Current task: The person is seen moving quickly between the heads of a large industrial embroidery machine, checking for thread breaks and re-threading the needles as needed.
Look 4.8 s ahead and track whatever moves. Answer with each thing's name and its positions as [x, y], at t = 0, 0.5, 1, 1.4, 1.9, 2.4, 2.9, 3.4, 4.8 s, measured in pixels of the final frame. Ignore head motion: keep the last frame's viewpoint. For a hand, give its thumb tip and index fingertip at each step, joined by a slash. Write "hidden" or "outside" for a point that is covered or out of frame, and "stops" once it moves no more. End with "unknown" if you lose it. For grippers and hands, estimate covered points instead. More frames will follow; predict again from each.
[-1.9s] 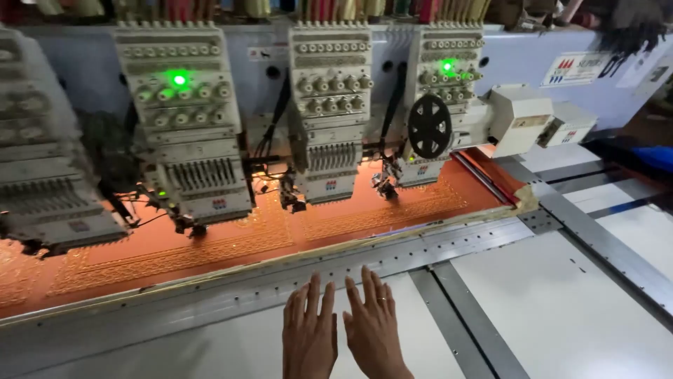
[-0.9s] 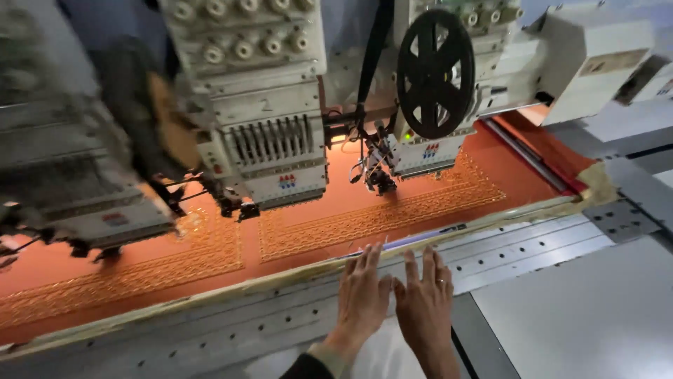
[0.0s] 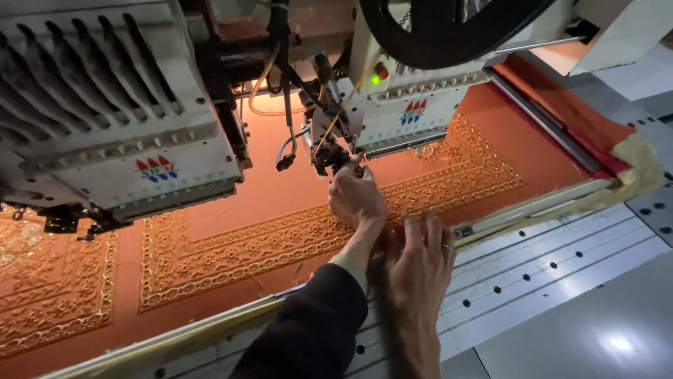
thin gold thread: [355, 163] [354, 171] [368, 151] hidden hidden hidden hidden hidden hidden
left hand: [364, 167]/[355, 156] [362, 177]/[368, 173] [388, 153]/[385, 149] [278, 251]/[280, 239] [110, 348]/[111, 331] [79, 368]/[88, 370] outside/[49, 368] outside [24, 214]/[23, 214]
right hand: [391, 234]/[403, 221] [393, 234]/[405, 220] [406, 234]/[408, 217] [325, 226]/[341, 204] [120, 340]/[136, 302] [107, 362]/[127, 320] [229, 326]/[243, 284] outside/[25, 327] [56, 300]/[75, 269]

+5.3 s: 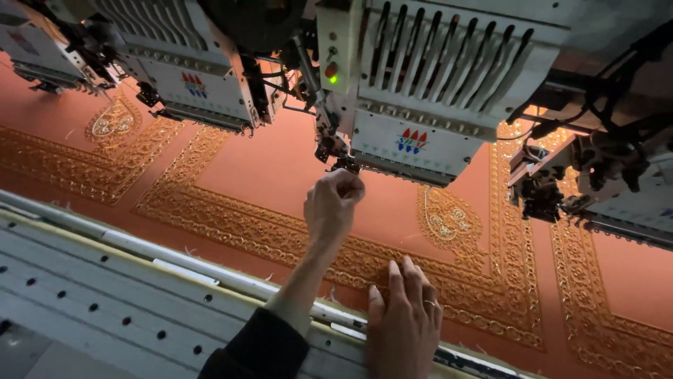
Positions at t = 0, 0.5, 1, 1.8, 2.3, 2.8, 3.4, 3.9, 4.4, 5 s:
thin gold thread: [352, 177] [354, 152] hidden hidden hidden hidden hidden hidden hidden hidden
left hand: [361, 191]/[364, 189] [363, 153]/[363, 149] [344, 368]/[325, 308] unknown
right hand: [372, 292]/[391, 264] [368, 289]/[391, 260] outside/[390, 342] unknown

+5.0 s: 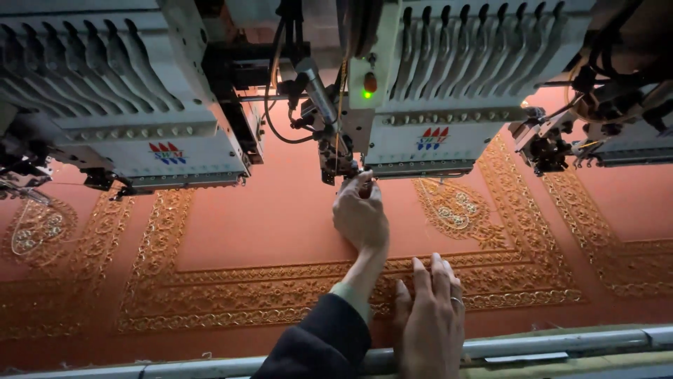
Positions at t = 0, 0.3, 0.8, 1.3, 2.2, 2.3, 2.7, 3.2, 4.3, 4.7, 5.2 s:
left hand: [373, 183]/[367, 172] [372, 180]/[370, 170] [393, 184]/[396, 184] [342, 228]/[348, 221] [321, 286]/[307, 242] [309, 279]/[300, 245] [239, 204]/[238, 190] [241, 190]/[243, 190] outside/[80, 368] unknown
right hand: [401, 284]/[416, 260] [403, 282]/[419, 261] [405, 280]/[417, 257] [389, 276]/[406, 254] [340, 271]/[363, 233] [329, 266]/[354, 227] [290, 266]/[314, 228] [295, 264]/[314, 234] outside/[228, 374] unknown

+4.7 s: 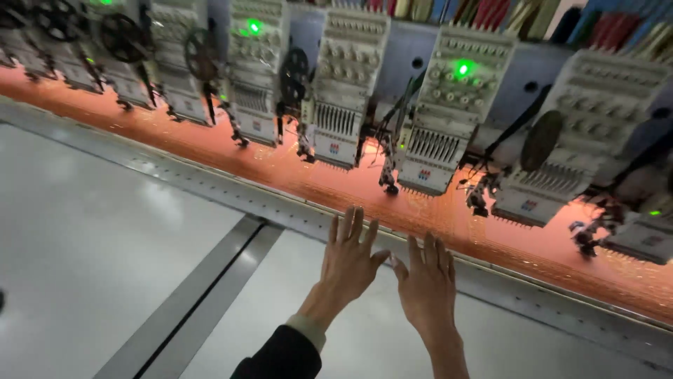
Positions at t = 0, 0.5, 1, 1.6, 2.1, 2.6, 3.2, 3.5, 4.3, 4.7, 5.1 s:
left hand: [389, 251]/[374, 218] [324, 284]/[302, 240] [210, 333]/[190, 275] [171, 324]/[166, 273] [240, 274]/[241, 235] [320, 234]/[320, 201] [376, 192]/[382, 189] [391, 192]/[390, 185] [391, 197]/[392, 196] [402, 183]/[401, 182] [396, 190]/[398, 192]
right hand: [394, 259]/[412, 236] [339, 287]/[366, 255] [257, 323]/[295, 282] [244, 334]/[283, 300] [288, 320]/[324, 301] [338, 241]/[363, 234] [383, 208]/[392, 205] [387, 207]/[396, 206] [390, 210]/[396, 211] [393, 211]/[399, 210] [404, 208]/[411, 206]

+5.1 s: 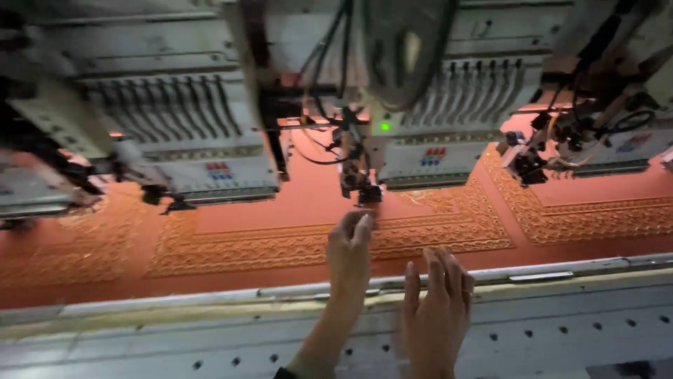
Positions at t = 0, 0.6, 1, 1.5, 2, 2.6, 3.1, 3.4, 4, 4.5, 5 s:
thin gold thread: hidden hidden hidden [198, 214] [192, 217] [201, 218] [202, 221] [191, 235] hidden hidden [171, 207]
left hand: [370, 217]/[374, 213] [333, 268]/[296, 225] [226, 274]/[214, 247] [209, 217]/[203, 209] [198, 222]/[203, 215] [213, 216]/[207, 210] [208, 218]/[217, 223] [197, 235]/[193, 235] [191, 374]/[185, 368] [193, 240]/[208, 247] [190, 203]/[193, 219]
right hand: [414, 266]/[425, 249] [356, 256]/[377, 218] [248, 276]/[275, 242] [244, 283]/[266, 257] [253, 285]/[268, 261] [256, 282]/[270, 263] [256, 284]/[269, 263] [256, 285]/[266, 262] [217, 294]/[217, 289] [203, 328]/[195, 343] [217, 306]/[197, 318]

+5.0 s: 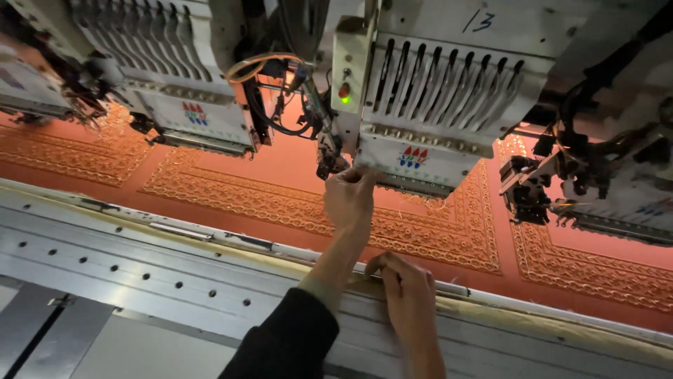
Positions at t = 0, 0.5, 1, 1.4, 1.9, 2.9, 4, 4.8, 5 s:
left hand: [374, 175]/[374, 189] [337, 309]/[347, 304] outside unknown
right hand: [389, 270]/[368, 273] outside/[369, 378] unknown

